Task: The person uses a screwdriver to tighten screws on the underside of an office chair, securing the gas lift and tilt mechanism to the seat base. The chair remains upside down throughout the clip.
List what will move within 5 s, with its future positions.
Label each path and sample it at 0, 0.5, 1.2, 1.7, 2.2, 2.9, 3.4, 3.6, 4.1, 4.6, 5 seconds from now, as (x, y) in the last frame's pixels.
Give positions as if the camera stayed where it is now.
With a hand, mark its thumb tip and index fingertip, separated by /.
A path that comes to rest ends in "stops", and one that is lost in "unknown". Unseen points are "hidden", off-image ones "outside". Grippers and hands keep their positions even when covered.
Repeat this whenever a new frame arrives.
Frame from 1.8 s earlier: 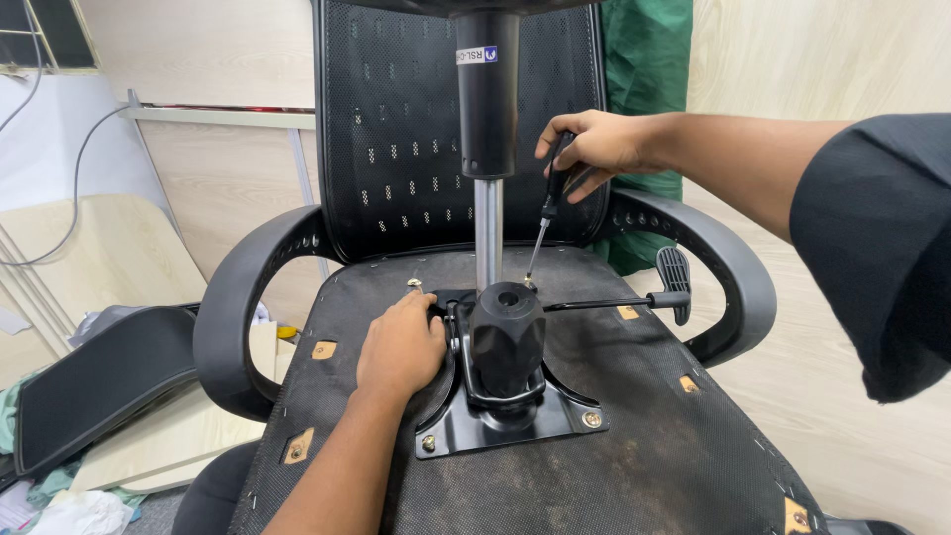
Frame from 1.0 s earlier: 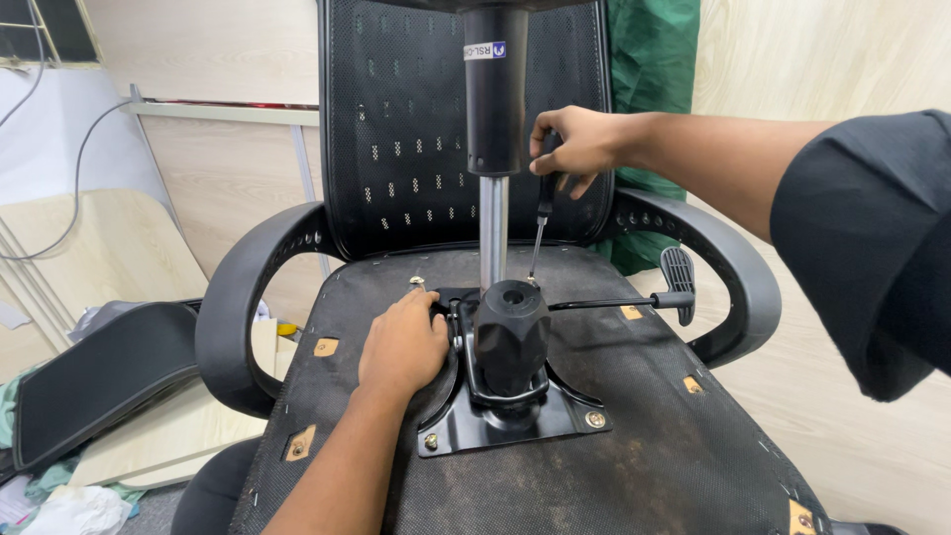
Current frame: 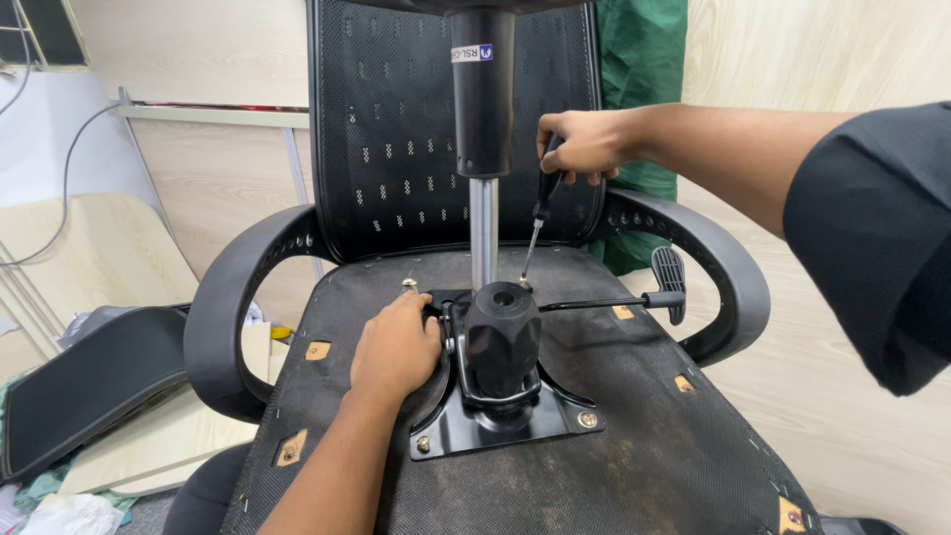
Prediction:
right hand: (546, 169)/(551, 160) (547, 167)/(549, 160) (524, 157)/(536, 149) (524, 154)/(537, 152) (520, 156)/(512, 143) (528, 162)/(544, 162) (520, 164)/(520, 162) (505, 164)/(503, 136) (522, 158)/(532, 163) (528, 164)/(520, 162) (522, 170)/(523, 161)

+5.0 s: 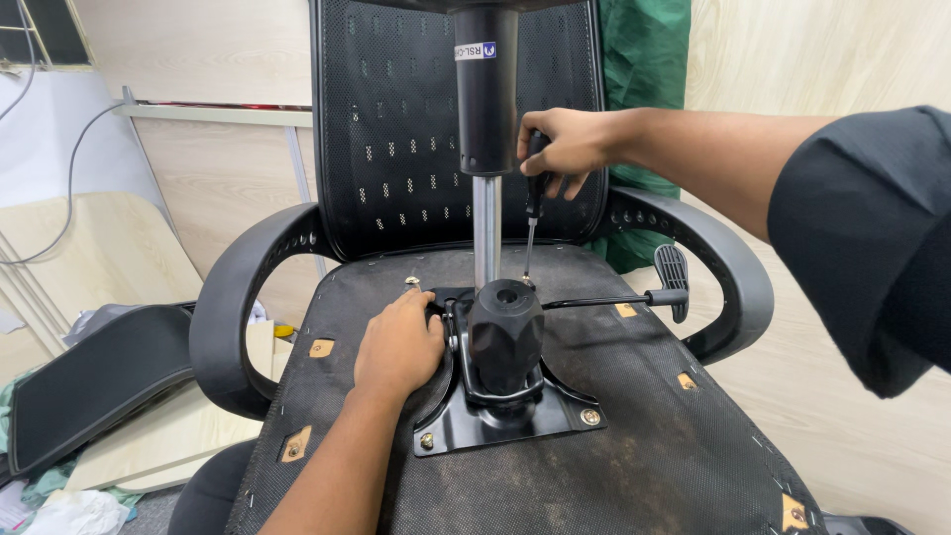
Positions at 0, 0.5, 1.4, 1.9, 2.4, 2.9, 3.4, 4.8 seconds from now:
right hand: (524, 167)/(525, 158) (533, 156)/(544, 152) (535, 158)/(549, 161) (526, 164)/(539, 161) (518, 168)/(528, 167) (523, 166)/(513, 159) (516, 161)/(499, 127) (526, 165)/(532, 157)

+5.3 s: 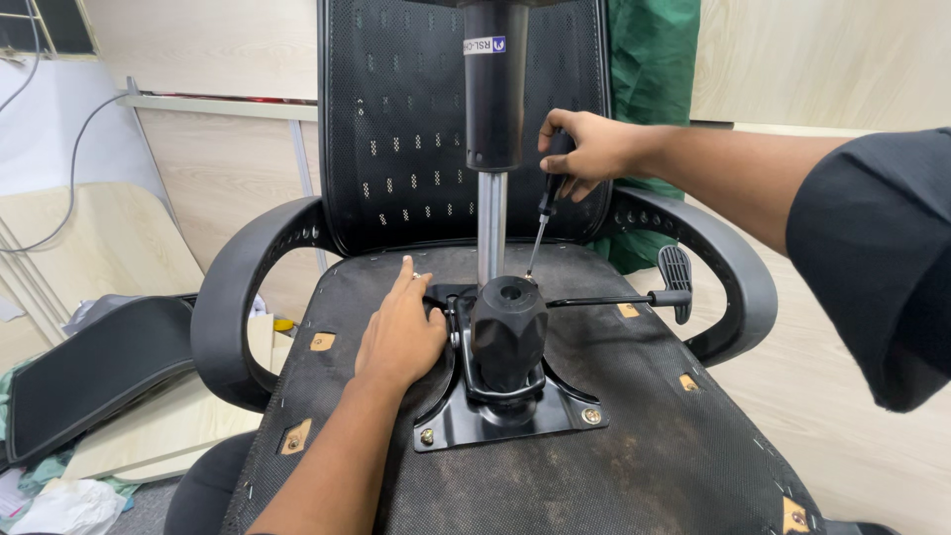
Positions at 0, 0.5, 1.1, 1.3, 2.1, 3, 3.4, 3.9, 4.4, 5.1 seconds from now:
left hand: (433, 313)/(424, 277) (434, 311)/(427, 275) (437, 312)/(429, 282) (437, 313)/(431, 288) stops
right hand: (548, 162)/(548, 152) (521, 162)/(513, 129) (543, 164)/(551, 156) (550, 157)/(546, 151) (557, 162)/(569, 160) (541, 153)/(548, 147) (542, 150)/(557, 149) (553, 157)/(557, 155) (553, 162)/(559, 160) (551, 158)/(559, 143)

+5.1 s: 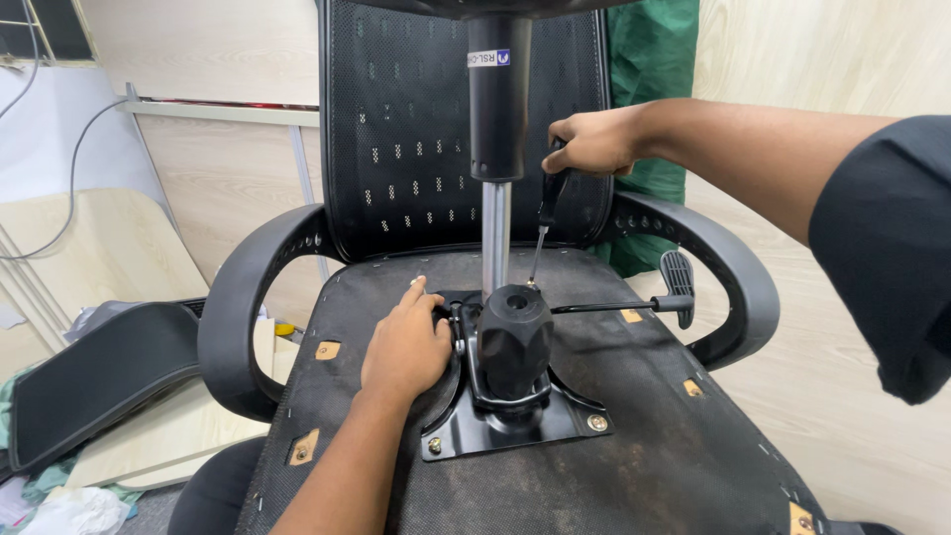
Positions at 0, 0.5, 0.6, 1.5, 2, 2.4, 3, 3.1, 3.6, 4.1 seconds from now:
black-handled screwdriver: (547, 210) (516, 200) (503, 200) (520, 216) (520, 216) (519, 215) (526, 220) (528, 221) stops
brass screw: (532, 285) (512, 272) (501, 269) (523, 281) (523, 285) stops
left hand: (443, 322)/(437, 300) (424, 317)/(418, 291) (418, 320)/(410, 290) (438, 323)/(433, 296) (435, 326)/(431, 299) (430, 329)/(426, 303) (434, 331)/(429, 303) (439, 332)/(432, 304) (438, 323)/(404, 279) (435, 326)/(405, 289)
right hand: (553, 165)/(561, 149) (503, 156)/(494, 145) (498, 165)/(479, 142) (494, 169)/(485, 152) (487, 173)/(475, 144) (494, 163)/(498, 171) (515, 164)/(510, 157) (516, 166)/(510, 160) (531, 171)/(530, 154) (527, 168)/(519, 149)

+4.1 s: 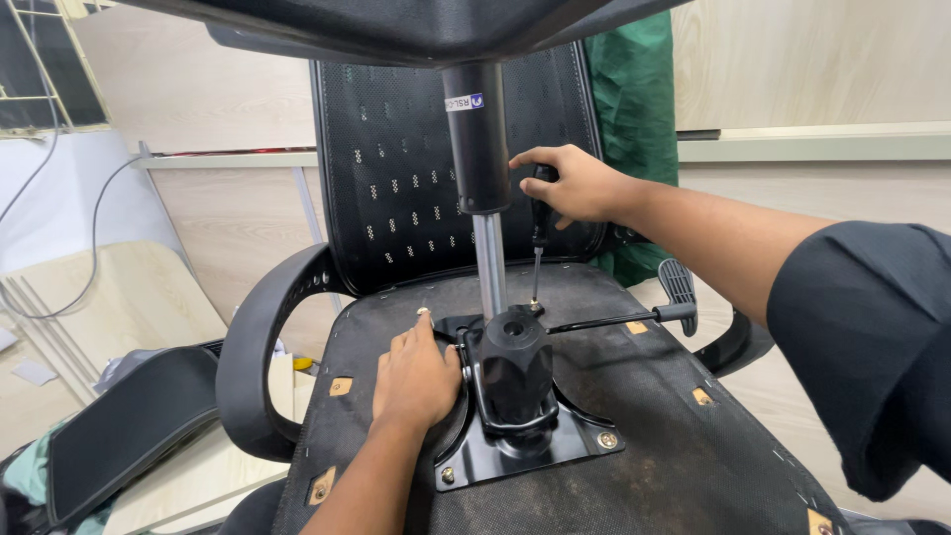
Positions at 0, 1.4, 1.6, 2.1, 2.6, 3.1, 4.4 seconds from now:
right hand: (527, 187)/(517, 169) (542, 195)/(548, 188) (535, 195)/(551, 187) (523, 192)/(520, 191) (523, 186)/(539, 191) (541, 184)/(553, 181) (509, 182)/(517, 172)

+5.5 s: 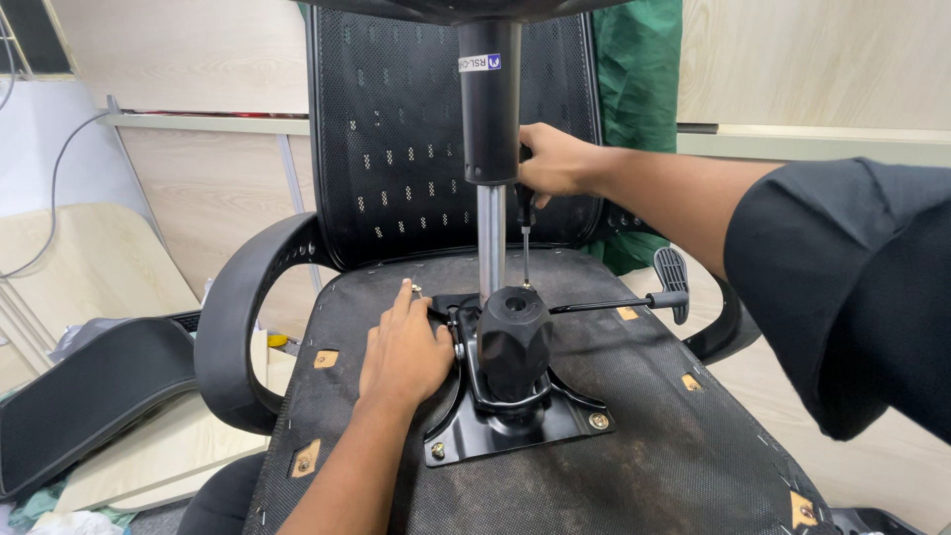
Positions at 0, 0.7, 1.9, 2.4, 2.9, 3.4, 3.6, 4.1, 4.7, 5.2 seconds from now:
right hand: (498, 170)/(499, 157) (522, 168)/(516, 150) (507, 153)/(501, 147) (524, 166)/(522, 152) (518, 158)/(510, 150) (506, 163)/(499, 140) (506, 168)/(503, 142) (506, 168)/(500, 154) (509, 165)/(502, 142) (538, 167)/(529, 163)

